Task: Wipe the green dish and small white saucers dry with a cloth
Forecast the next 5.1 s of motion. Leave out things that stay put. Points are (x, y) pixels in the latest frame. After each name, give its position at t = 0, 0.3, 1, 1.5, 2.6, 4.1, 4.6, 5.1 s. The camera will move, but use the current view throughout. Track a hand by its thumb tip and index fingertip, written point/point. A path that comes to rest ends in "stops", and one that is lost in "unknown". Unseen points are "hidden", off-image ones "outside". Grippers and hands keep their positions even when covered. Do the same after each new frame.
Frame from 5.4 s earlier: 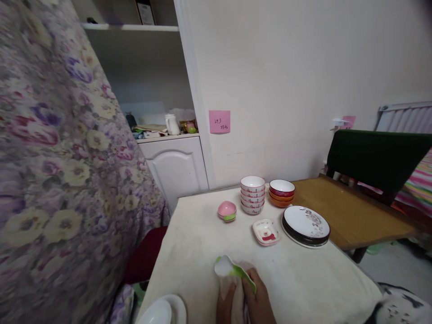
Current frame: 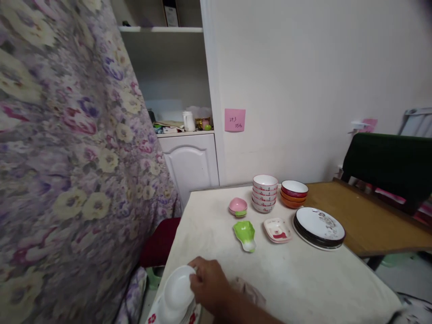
grey cloth: hidden (244, 292) (256, 283) (259, 275) (285, 277) hidden (295, 285) (295, 282)
small white saucer: (180, 286) (256, 254) (270, 285) (269, 281) (300, 296) (300, 283) (296, 278) (293, 274)
right hand: (196, 277)/(188, 273) (262, 253)/(257, 251) (280, 291)/(270, 276) (279, 282)/(271, 276) (299, 281)/(295, 285) (306, 275)/(296, 277) unknown

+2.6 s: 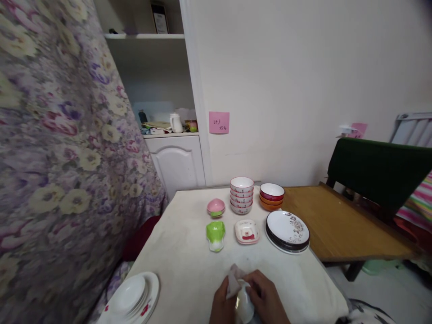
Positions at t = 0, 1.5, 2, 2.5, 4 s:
grey cloth: (234, 281) hidden (249, 289) (250, 286) (238, 294)
small white saucer: (244, 300) (250, 288) (247, 283) (244, 278) (271, 263)
right hand: (245, 285)/(244, 289) (255, 280)/(249, 282) unknown

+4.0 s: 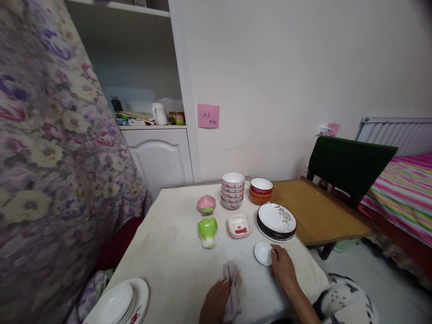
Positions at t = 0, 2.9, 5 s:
small white saucer: (113, 304) (227, 275) (241, 271)
right hand: (274, 249)/(270, 247) (230, 274)/(227, 270) (240, 260)/(235, 273)

